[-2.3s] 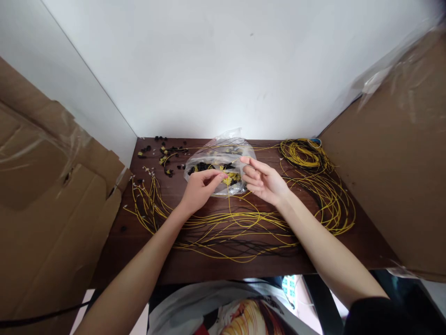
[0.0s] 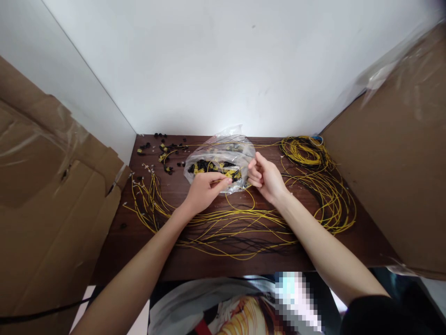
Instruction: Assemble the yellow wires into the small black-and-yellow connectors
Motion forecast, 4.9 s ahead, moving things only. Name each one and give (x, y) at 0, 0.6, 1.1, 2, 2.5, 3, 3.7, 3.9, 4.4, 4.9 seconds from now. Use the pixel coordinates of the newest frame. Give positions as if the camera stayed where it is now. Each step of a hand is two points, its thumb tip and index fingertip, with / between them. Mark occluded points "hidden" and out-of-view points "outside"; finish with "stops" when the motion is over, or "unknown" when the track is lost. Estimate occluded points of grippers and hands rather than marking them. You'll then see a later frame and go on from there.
yellow wire: (241, 189) (236, 173) (235, 172) (232, 173) (230, 175) (232, 174) (233, 173) (232, 173) (233, 173) (231, 169)
small black connector: (229, 180) (226, 174) (225, 173) (225, 175) (227, 177) (227, 176) (227, 176) (226, 176) (227, 175) (223, 171)
left hand: (231, 180)/(231, 186) (226, 175)/(231, 177) (225, 176)/(230, 175) (225, 176)/(227, 173) (228, 179)/(229, 177) (228, 179)/(229, 176) (228, 179)/(230, 176) (228, 179)/(229, 176) (228, 179)/(230, 175) (223, 174)/(227, 170)
right hand: (256, 150)/(251, 167) (239, 166)/(239, 159) (239, 168)/(238, 170) (238, 173)/(237, 177) (232, 177)/(230, 178) (236, 173)/(235, 177) (238, 171)/(236, 175) (236, 173)/(233, 173) (238, 171)/(236, 175) (236, 171)/(232, 171)

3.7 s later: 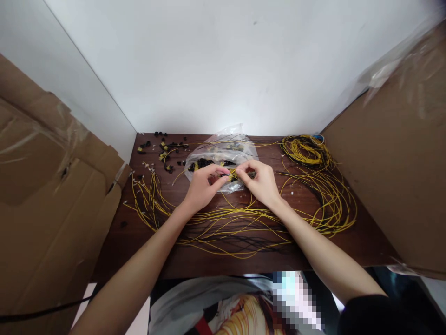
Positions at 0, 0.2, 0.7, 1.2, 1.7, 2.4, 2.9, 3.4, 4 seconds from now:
yellow wire: (233, 172) (232, 172) (233, 171) (231, 168) (245, 179) (235, 167) (254, 177) (237, 168) (235, 170)
small black connector: (227, 175) (227, 175) (227, 174) (224, 170) (219, 169) (223, 169) (234, 187) (224, 168) (227, 173)
left hand: (229, 177)/(230, 174) (228, 177)/(230, 175) (229, 178)/(230, 174) (223, 173)/(227, 168) (220, 170)/(224, 168) (225, 175)/(228, 160) (235, 188)/(241, 189) (225, 175)/(228, 161) (228, 177)/(230, 174)
right hand: (238, 170)/(237, 174) (236, 172)/(233, 171) (238, 170)/(237, 174) (236, 169)/(232, 170) (249, 158)/(242, 163) (241, 168)/(238, 166) (261, 151)/(254, 140) (239, 167)/(235, 169) (238, 167)/(238, 171)

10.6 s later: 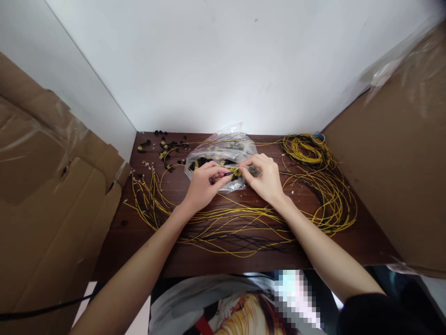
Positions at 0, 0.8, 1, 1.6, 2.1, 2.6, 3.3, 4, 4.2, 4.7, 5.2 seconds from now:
right hand: (243, 168)/(241, 170) (244, 170)/(241, 171) (242, 172)/(236, 174) (244, 172)/(239, 173) (245, 171)/(242, 173) (244, 174)/(241, 176) (238, 176)/(235, 177) (235, 174)/(235, 179) stops

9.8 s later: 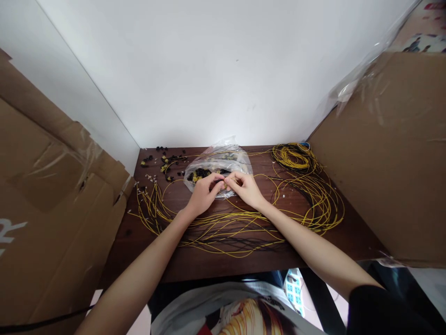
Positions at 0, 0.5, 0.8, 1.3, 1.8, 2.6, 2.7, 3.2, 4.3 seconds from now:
right hand: (225, 179)/(226, 186) (227, 176)/(231, 186) (225, 179)/(228, 184) (226, 177)/(228, 180) (231, 173)/(233, 177) (229, 174)/(231, 178) (226, 177)/(228, 180) (229, 174)/(232, 177) (246, 166)/(237, 176)

